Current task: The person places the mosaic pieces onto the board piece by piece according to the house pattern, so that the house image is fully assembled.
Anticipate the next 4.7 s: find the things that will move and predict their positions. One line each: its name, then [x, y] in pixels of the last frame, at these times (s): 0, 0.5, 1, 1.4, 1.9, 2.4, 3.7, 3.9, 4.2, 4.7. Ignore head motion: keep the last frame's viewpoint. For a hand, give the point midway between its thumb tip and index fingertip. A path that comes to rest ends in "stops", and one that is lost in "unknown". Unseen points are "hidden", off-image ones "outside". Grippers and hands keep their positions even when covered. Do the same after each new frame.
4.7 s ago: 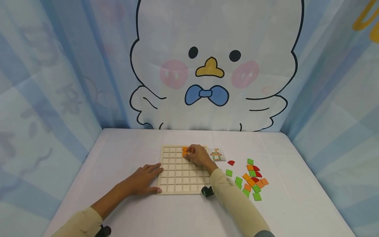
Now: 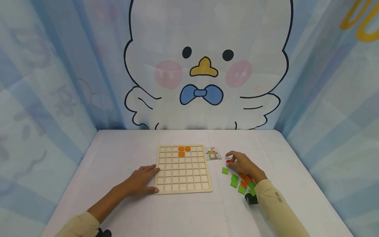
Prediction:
red quarter-circle tile: [229, 161] [227, 158] [218, 156] [211, 155] [200, 155] [191, 157] [188, 158] stops
right hand: [227, 160] [225, 158] [217, 156] [211, 155] [199, 156] [191, 158] stops

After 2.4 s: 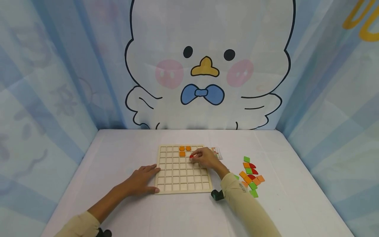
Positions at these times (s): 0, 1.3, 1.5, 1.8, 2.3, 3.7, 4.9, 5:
right hand: [192, 158] [189, 159] [189, 159] [189, 159] [189, 159] [249, 161] [247, 159] [247, 159]

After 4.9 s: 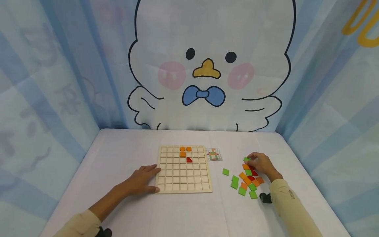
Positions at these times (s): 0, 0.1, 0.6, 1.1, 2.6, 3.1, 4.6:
green square tile: [247, 159] [246, 160] [247, 158] [247, 158] [200, 155] [190, 156] [183, 160]
right hand: [247, 160] [247, 160] [246, 159] [243, 158] [201, 154] [191, 156] [185, 159]

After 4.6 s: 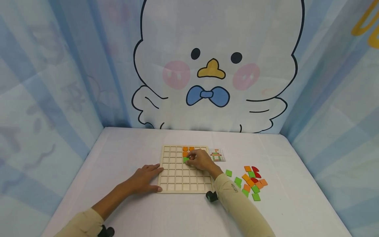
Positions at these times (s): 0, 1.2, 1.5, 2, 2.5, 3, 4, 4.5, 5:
right hand: [187, 159] [187, 159] [187, 159] [187, 160] [193, 156] [225, 154] [256, 165] [239, 169] [230, 171]

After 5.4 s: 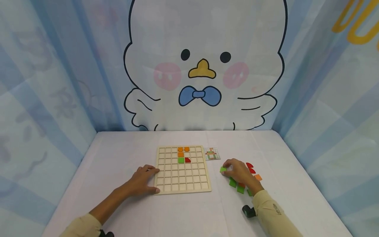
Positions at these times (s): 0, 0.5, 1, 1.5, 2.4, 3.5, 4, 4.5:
green square tile: [223, 170] [222, 171] [213, 164] [203, 159] [188, 158] [179, 160] [175, 160] [174, 160]
right hand: [223, 170] [219, 169] [211, 165] [202, 160] [189, 158] [179, 159] [176, 159] [176, 160]

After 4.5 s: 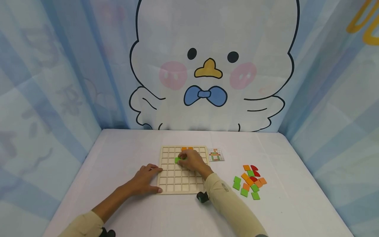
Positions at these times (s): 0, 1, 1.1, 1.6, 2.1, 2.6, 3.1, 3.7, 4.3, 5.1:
right hand: [179, 160] [178, 160] [179, 160] [178, 159] [198, 150] [234, 159] [256, 167] [256, 167] [254, 169] [251, 167]

